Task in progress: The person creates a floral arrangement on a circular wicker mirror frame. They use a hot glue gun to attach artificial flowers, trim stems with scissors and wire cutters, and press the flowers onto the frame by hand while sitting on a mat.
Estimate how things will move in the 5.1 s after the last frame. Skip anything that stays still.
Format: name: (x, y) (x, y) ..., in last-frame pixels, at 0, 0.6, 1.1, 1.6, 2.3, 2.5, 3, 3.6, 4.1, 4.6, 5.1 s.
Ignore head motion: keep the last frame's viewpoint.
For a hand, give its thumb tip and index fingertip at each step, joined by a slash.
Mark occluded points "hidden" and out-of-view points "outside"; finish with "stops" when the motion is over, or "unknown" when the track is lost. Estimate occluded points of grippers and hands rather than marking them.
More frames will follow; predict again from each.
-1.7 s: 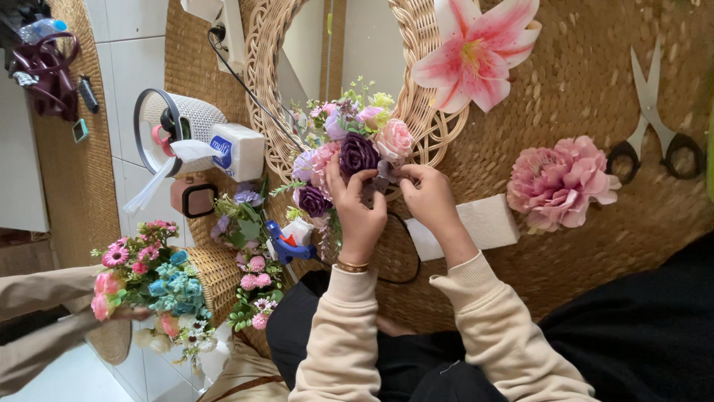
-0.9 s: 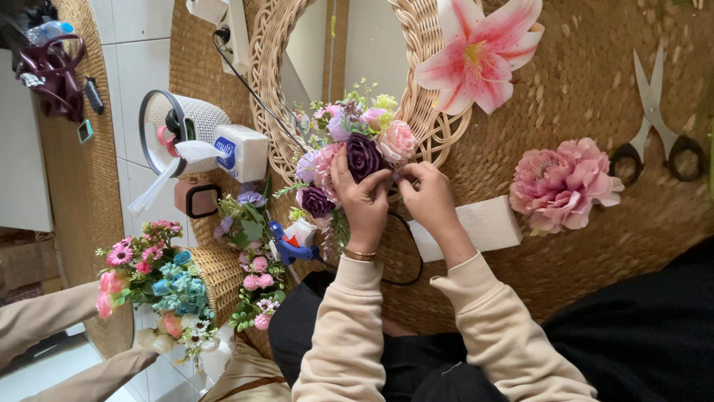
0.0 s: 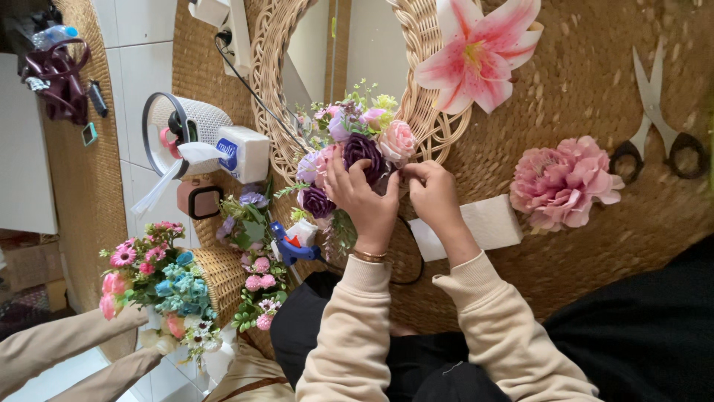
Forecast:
left hand: (396, 173)/(368, 162) (394, 180)/(377, 157) (377, 158)/(393, 130) (392, 152)/(390, 133) (388, 171)/(389, 138) (390, 170)/(390, 138) (387, 152)/(395, 131) (338, 240)/(348, 242) (314, 342)/(321, 344) (338, 348)/(339, 356) outside
right hand: (413, 176)/(401, 169) (411, 173)/(404, 163) (402, 179)/(396, 168) (405, 174)/(402, 167) (415, 169)/(397, 161) (407, 172)/(396, 163) (388, 187)/(403, 165) (401, 196)/(400, 189) (413, 212)/(401, 184) (437, 281)/(429, 267) (459, 375)/(456, 355)

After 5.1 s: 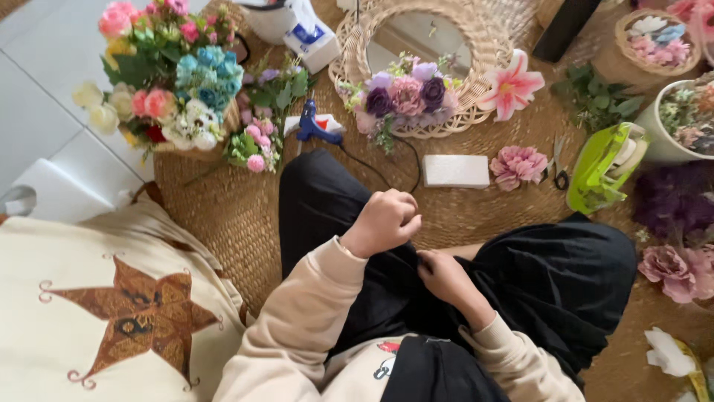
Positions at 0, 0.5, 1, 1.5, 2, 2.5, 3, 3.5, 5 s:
pink artificial peony: (518, 166) (518, 166) (518, 166) (518, 166) (532, 134) (473, 146) (473, 167) (468, 168) (454, 171)
left hand: (420, 218)/(404, 226) (408, 235)/(398, 229) (403, 237)/(395, 227) (468, 183)/(460, 180) (460, 162)/(456, 163) (465, 124)/(467, 139) (462, 174)/(472, 152) (460, 179)/(464, 156) (448, 147)/(457, 141)
right hand: (417, 268)/(416, 258) (416, 266)/(410, 257) (468, 223)/(469, 210) (540, 163)/(561, 163) (542, 133)/(540, 127) (487, 173)/(493, 139) (482, 164)/(478, 158) (478, 164)/(479, 157) (454, 178)/(453, 179)

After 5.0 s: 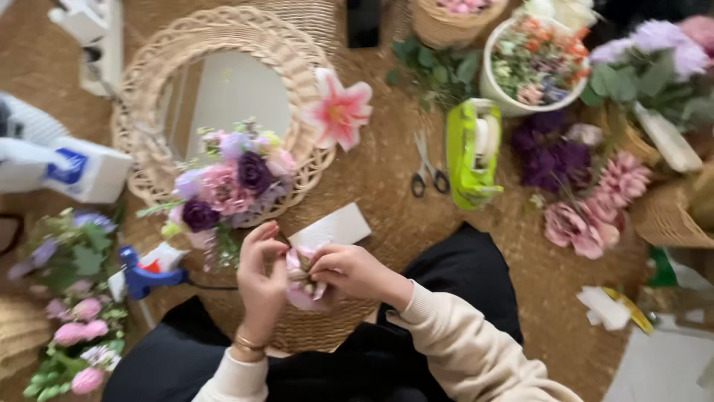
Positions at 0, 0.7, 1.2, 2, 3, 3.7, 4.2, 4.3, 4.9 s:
pink artificial peony: (303, 277) (340, 271) (337, 273) (343, 271) (326, 268) (353, 289) (356, 295) (351, 295) (334, 287)
left hand: (281, 256)/(284, 251) (327, 264)/(325, 247) (324, 239)/(327, 250) (333, 258)/(333, 252) (321, 253)/(315, 261) (340, 269)/(338, 276) (346, 276)/(344, 282) (344, 277)/(345, 280) (329, 271)/(331, 274)
right hand: (311, 278)/(311, 278) (330, 242)/(329, 244) (326, 244)/(325, 247) (333, 242)/(330, 237) (317, 248)/(323, 247) (428, 56)/(427, 36) outside outside (448, 327)/(477, 297)

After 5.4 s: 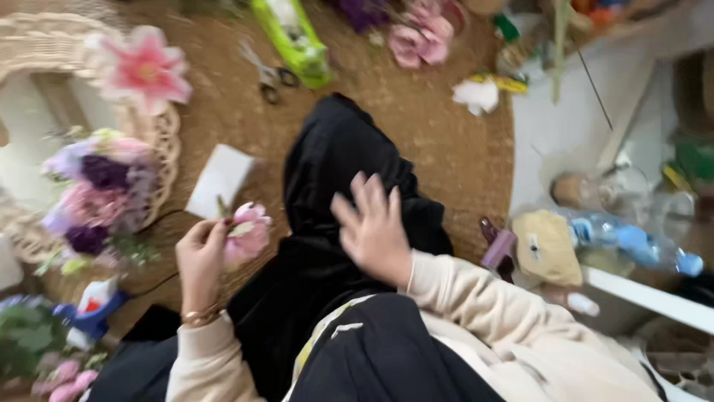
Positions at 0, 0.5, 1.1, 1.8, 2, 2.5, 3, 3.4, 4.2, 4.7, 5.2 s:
pink artificial peony: (244, 233) (255, 233) (260, 220) (272, 220) (275, 221) (283, 221) (282, 226) (282, 225) (281, 225) (268, 220) (270, 215)
left hand: (224, 229)/(228, 227) (237, 223)/(242, 225) (241, 211)/(245, 211) (273, 212)/(272, 213) (271, 204)/(275, 203) (277, 208)/(268, 204) (266, 218)/(269, 221) (271, 230)/(271, 227) (284, 225)/(276, 226) (260, 230)/(253, 224) (262, 223)/(263, 221)
right hand: (340, 237)/(333, 206) (337, 263)/(329, 240) (335, 233)/(327, 216) (262, 111)/(265, 109) (268, 110)/(274, 109) (276, 108)/(281, 106) (255, 134)/(260, 133) (256, 136)/(261, 136) (250, 136)/(255, 138) (248, 143)/(253, 143) (227, 71)/(228, 61)

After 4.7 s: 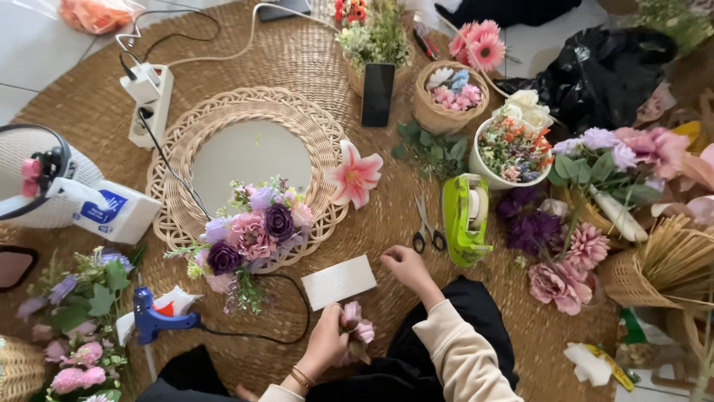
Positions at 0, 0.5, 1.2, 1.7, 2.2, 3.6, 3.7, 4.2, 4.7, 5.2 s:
pink artificial peony: (355, 329) (359, 327) (366, 337) (379, 360) outside outside outside outside outside outside
red-and-black wire cutter pliers: hidden hidden (509, 74) (470, 230) outside outside outside outside outside outside
left hand: (341, 333)/(341, 325) (348, 328)/(351, 328) (358, 343)/(356, 343) (373, 345)/(375, 345) outside outside outside outside outside outside
right hand: (382, 258)/(383, 259) (415, 210)/(419, 203) (519, 65)/(523, 43) (466, 248)/(446, 229) outside outside outside outside outside outside

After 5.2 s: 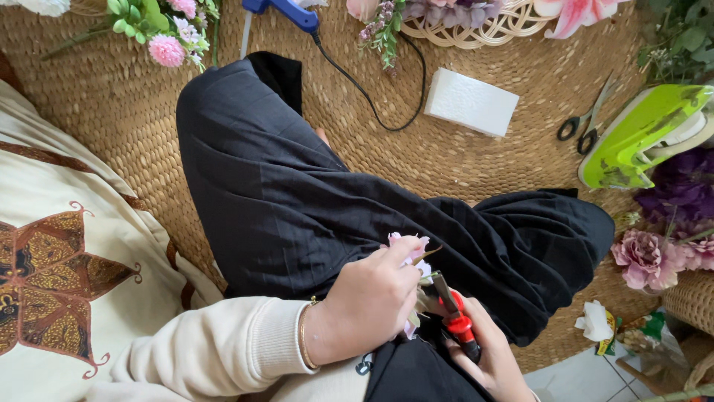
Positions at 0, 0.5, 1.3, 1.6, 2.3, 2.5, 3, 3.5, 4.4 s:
pink artificial peony: (413, 279) (390, 267) (427, 295) (426, 259) (432, 243) (431, 243) (427, 244) (414, 258) (461, 286)
red-and-black wire cutter pliers: (455, 316) (473, 301) (603, 326) (501, 286) (473, 285) (473, 285) (472, 286) (478, 280) (488, 227)
left hand: (413, 285)/(418, 274) (387, 260)/(389, 265) (437, 277)/(439, 282) (429, 258)/(423, 258) (430, 255)/(425, 260) (431, 255)/(425, 259) (427, 257)/(422, 261) (418, 268)/(435, 253) (436, 247)/(446, 273)
right hand: (448, 338)/(447, 293) (468, 328)/(461, 301) (581, 343)/(571, 287) (483, 308)/(503, 287) (463, 309)/(466, 266) (459, 308)/(466, 266) (453, 305)/(464, 267) (460, 304)/(472, 259) (490, 257)/(501, 220)

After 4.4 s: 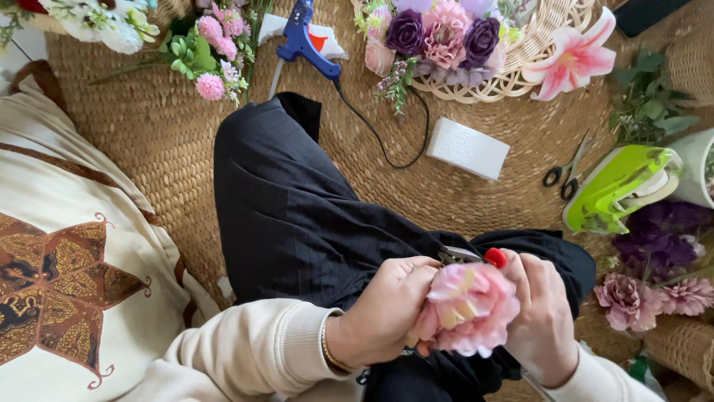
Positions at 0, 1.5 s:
pink artificial peony: (465, 307) (454, 266)
red-and-black wire cutter pliers: (486, 258) (496, 285)
left hand: (442, 272)/(452, 295) (451, 322)/(440, 223)
right hand: (488, 285)/(498, 252) (474, 306)/(482, 256)

